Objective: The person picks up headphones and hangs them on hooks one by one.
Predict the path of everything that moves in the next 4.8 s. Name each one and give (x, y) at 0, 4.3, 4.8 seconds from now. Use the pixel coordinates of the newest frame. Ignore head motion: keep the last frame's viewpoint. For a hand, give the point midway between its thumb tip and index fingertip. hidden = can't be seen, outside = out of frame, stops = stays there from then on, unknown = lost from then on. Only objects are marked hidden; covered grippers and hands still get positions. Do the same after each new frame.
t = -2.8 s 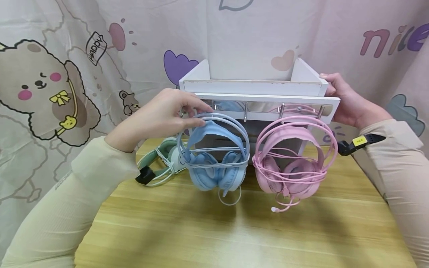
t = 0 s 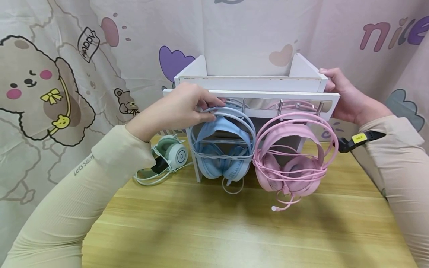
left hand: (216, 112) (128, 177) (130, 180)

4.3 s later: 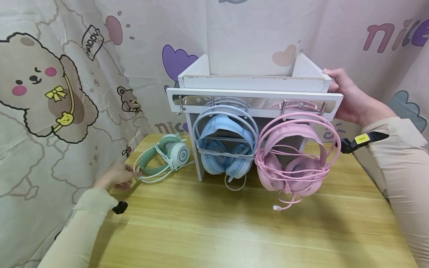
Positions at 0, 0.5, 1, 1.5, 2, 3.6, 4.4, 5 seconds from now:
mint green headphones: (163, 159) (163, 159) (162, 160) (161, 166) (160, 171) (160, 172) (162, 169) (162, 167)
left hand: (130, 175) (132, 178) (130, 178) (127, 179) (126, 179) (125, 174) (127, 164) (127, 157)

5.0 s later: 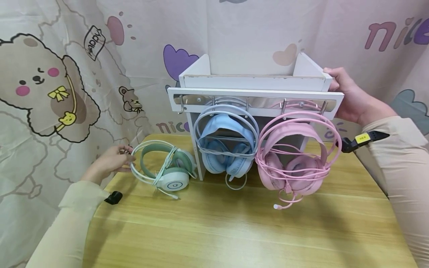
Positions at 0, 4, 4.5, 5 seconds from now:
mint green headphones: (164, 166) (156, 147) (158, 142) (158, 135)
left hand: (128, 156) (129, 115) (130, 108) (129, 102)

